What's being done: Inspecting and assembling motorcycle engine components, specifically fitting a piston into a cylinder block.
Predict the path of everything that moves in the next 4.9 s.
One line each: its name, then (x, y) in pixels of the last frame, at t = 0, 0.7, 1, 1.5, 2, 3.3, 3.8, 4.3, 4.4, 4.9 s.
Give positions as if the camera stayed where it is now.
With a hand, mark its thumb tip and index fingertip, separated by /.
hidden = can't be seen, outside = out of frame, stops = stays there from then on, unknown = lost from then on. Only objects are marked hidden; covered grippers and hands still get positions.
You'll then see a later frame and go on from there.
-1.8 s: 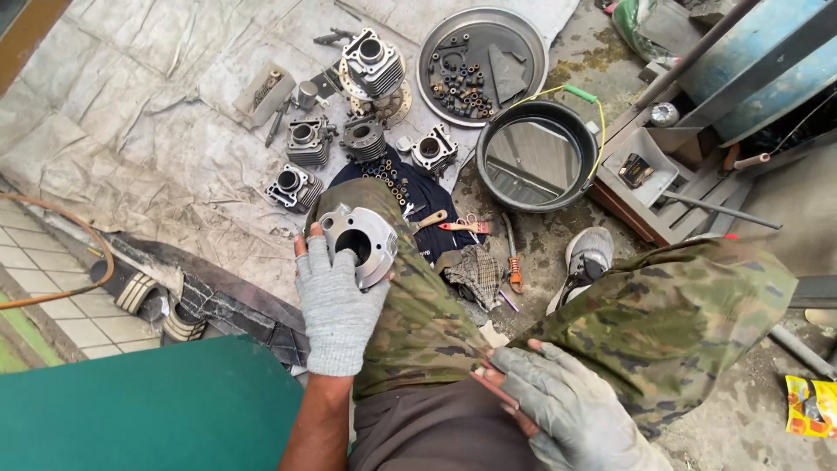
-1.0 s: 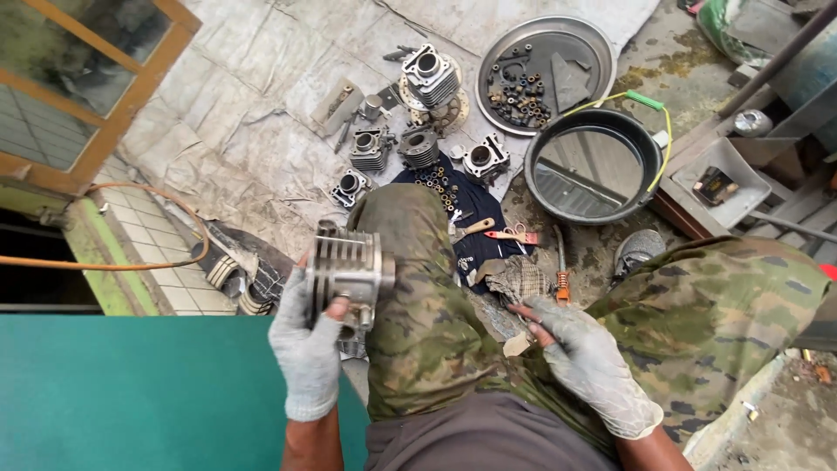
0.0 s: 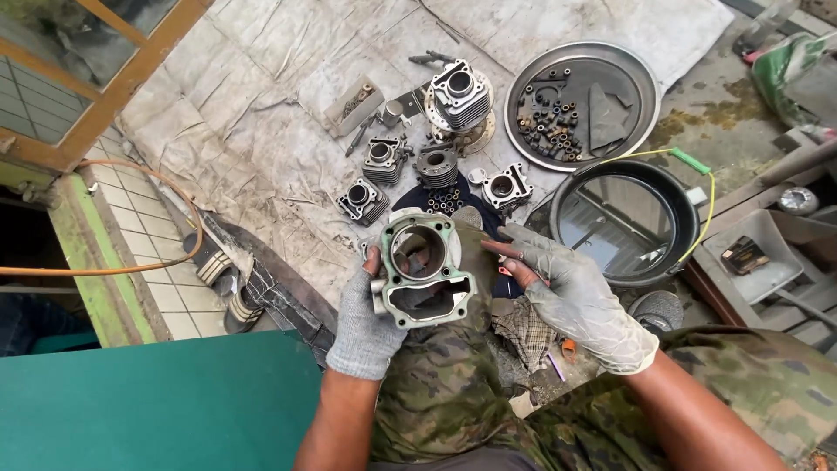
finned cylinder block with green gasket residue: (421, 266) (479, 257) (491, 273) (462, 280) (392, 181) (390, 150) (410, 164) (427, 176) (433, 169) (488, 146)
silver piston: (477, 175) (477, 175) (477, 175) (477, 175) (477, 175) (477, 175) (477, 175) (506, 160) (514, 155) (588, 115)
thin brown abrasive stick: (502, 249) (584, 213) (592, 220) (597, 208) (584, 224) hidden hidden hidden hidden hidden
left hand: (376, 238)/(401, 233) (450, 254)/(451, 255) (455, 257)/(461, 272) (410, 266)/(441, 262) (333, 181)/(370, 156) (334, 161)/(360, 147) unknown
right hand: (510, 261)/(491, 241) (580, 225)/(571, 209) (585, 230)/(577, 212) (594, 220)/(583, 203) (588, 233)/(584, 229) (489, 224)/(495, 222) (474, 175)/(483, 160) (475, 148)/(476, 149) (478, 150)/(483, 141) (578, 139)/(597, 85)

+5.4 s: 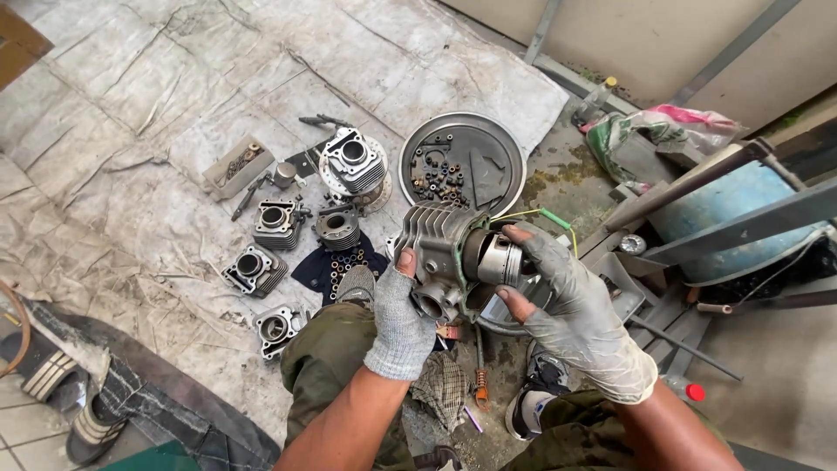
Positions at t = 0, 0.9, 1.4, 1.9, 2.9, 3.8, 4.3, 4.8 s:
finned cylinder block with green gasket residue: (442, 259) (440, 249) (438, 246) (437, 250) (426, 244) stops
silver piston: (498, 259) (501, 249) (504, 247) (488, 243) (481, 244) (487, 249) stops
left hand: (406, 248)/(429, 247) (409, 253)/(413, 235) (404, 256)/(403, 237) (387, 244)/(413, 243) (389, 242)/(402, 237) (390, 252)/(396, 239) (389, 263)/(388, 242) (391, 266)/(385, 240)
right hand: (501, 289)/(509, 227) (503, 277)/(515, 219) (509, 261)/(512, 220) (490, 274)/(502, 220) (477, 276)/(486, 214) (475, 276)/(479, 222) stops

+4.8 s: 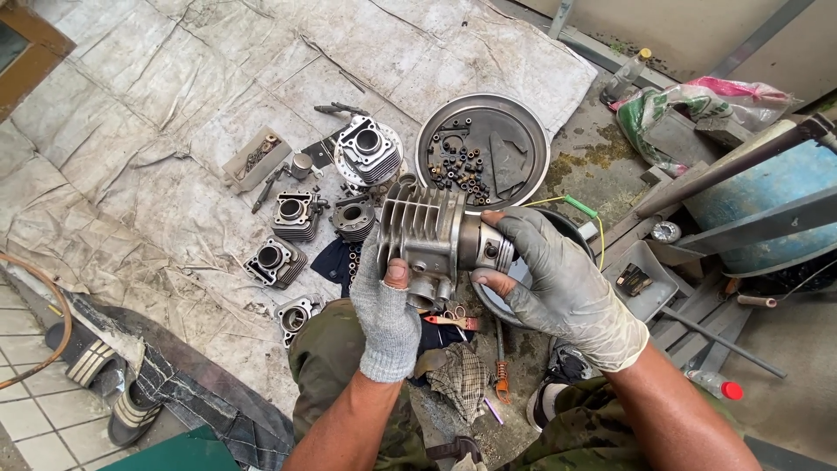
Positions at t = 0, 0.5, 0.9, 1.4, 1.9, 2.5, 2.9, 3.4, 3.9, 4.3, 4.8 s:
finned cylinder block with green gasket residue: (426, 238) (443, 246) (438, 242) (437, 241) (442, 240) (444, 243) (450, 247) (436, 240) stops
silver piston: (493, 249) (506, 256) (501, 244) (502, 249) (512, 247) (496, 237) (507, 247) (490, 230) (474, 229) stops
left hand: (394, 262)/(389, 235) (406, 261)/(404, 234) (415, 259)/(414, 236) (413, 261)/(402, 233) (416, 258)/(405, 225) (400, 236)/(423, 234) (415, 244)/(431, 229) (397, 239)/(414, 228) (390, 236)/(408, 232) (399, 235)/(411, 226) (395, 230)/(411, 225)
right hand: (477, 276)/(478, 213) (486, 277)/(498, 222) (502, 241)/(491, 212) (498, 252)/(492, 215) (508, 251)/(499, 212) (488, 278)/(496, 185) (496, 272)/(496, 207) (481, 249)/(500, 178) (486, 265)/(491, 189) (486, 257)/(488, 198) (485, 260)/(479, 201)

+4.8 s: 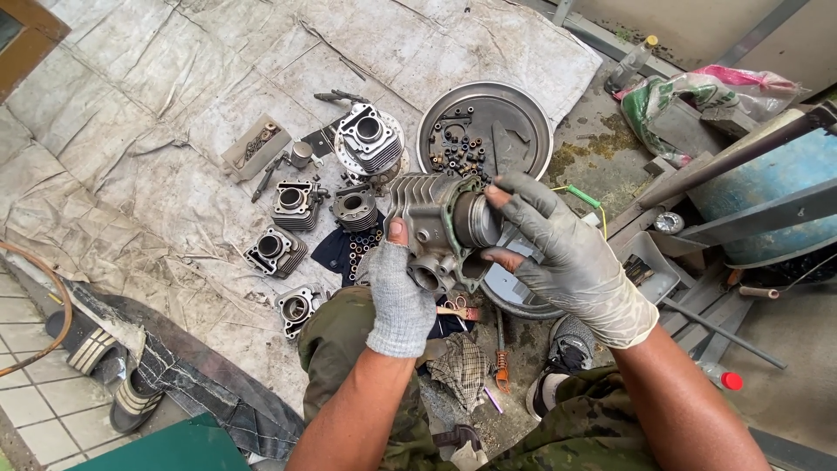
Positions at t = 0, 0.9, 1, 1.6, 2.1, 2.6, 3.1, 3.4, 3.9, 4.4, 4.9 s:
left hand: (397, 218)/(413, 213) (405, 222)/(398, 203) (403, 224)/(397, 204) (427, 240)/(406, 201) (390, 234)/(405, 219) (396, 219)/(415, 220) (402, 228)/(404, 216) (403, 227)/(401, 211) (411, 231)/(397, 207) stops
right hand: (488, 249)/(483, 188) (485, 248)/(495, 188) (485, 248)/(493, 191) (486, 223)/(474, 194) (466, 269)/(480, 189) (471, 264)/(491, 184) (486, 255)/(502, 193) (489, 263)/(490, 202) (484, 257)/(496, 194) (480, 257)/(492, 196) (481, 252)/(488, 200)

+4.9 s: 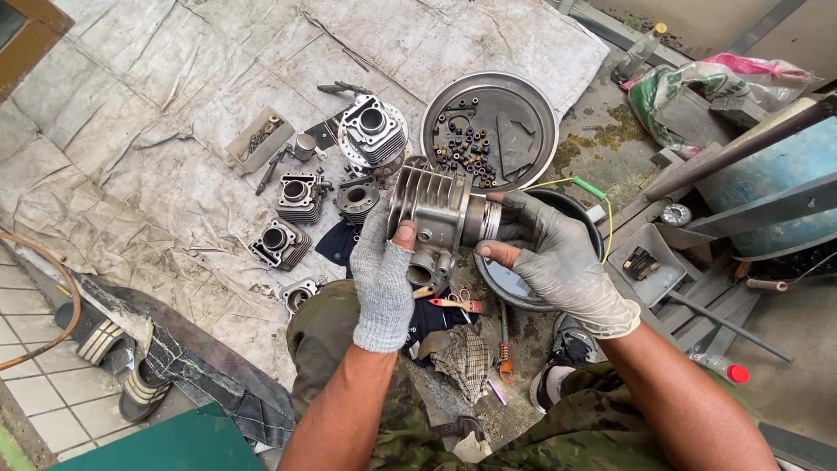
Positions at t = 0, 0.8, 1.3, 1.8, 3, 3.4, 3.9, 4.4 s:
finned cylinder block with green gasket residue: (430, 218) (426, 221) (428, 222) (429, 223) (416, 222) (416, 223) (396, 218) (347, 267)
silver piston: (488, 221) (485, 225) (486, 229) (489, 240) (477, 231) (473, 234) (481, 230) (503, 204)
left hand: (417, 222)/(404, 193) (411, 222)/(396, 190) (411, 224)/(398, 192) (410, 228)/(398, 193) (401, 224)/(393, 201) (395, 224)/(389, 203) (361, 226)/(364, 210) (375, 313)/(336, 292)
right hand: (485, 242)/(492, 190) (483, 245)/(488, 201) (479, 238)/(481, 200) (484, 234)/(479, 216) (470, 257)/(481, 196) (466, 262)/(478, 195) (484, 231)/(482, 207) (500, 229)/(511, 175)

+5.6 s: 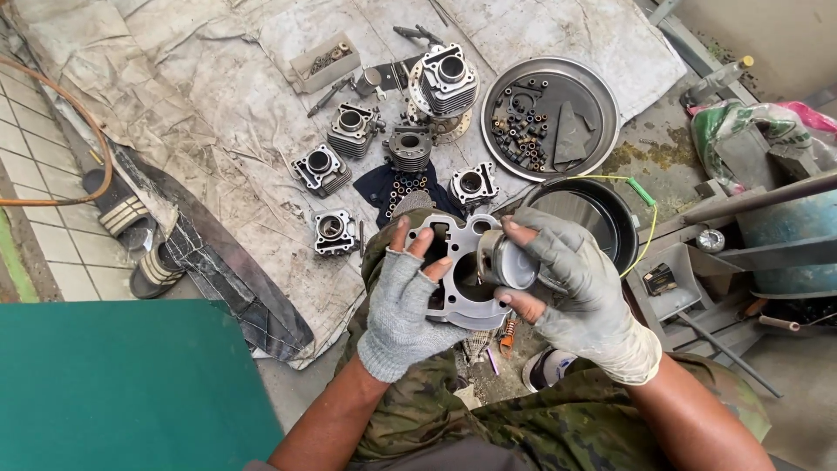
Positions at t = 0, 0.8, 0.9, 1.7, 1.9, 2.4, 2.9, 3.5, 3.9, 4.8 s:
finned cylinder block with green gasket residue: (460, 268) (462, 262) (467, 262) (461, 266) (455, 261) (450, 263) (446, 256) (448, 260) (447, 253) (460, 236)
silver piston: (507, 259) (493, 274) (494, 277) (493, 285) (493, 285) (489, 288) (487, 286) (489, 286) (494, 282) (500, 236)
left hand: (490, 318)/(452, 261) (495, 316)/(450, 254) (493, 318)/(453, 253) (476, 310)/(453, 261) (450, 292)/(451, 261) (450, 286)/(451, 267) (441, 278)/(445, 261) (446, 277)/(449, 263) (449, 293)/(448, 256) (490, 283)/(453, 220)
right hand: (494, 297)/(506, 225) (492, 315)/(493, 239) (493, 317)/(494, 243) (501, 324)/(494, 254) (500, 324)/(494, 258) (503, 331)/(488, 257) (502, 324)/(493, 265) (501, 324)/(489, 266) (507, 313)/(497, 257) (511, 268)/(506, 201)

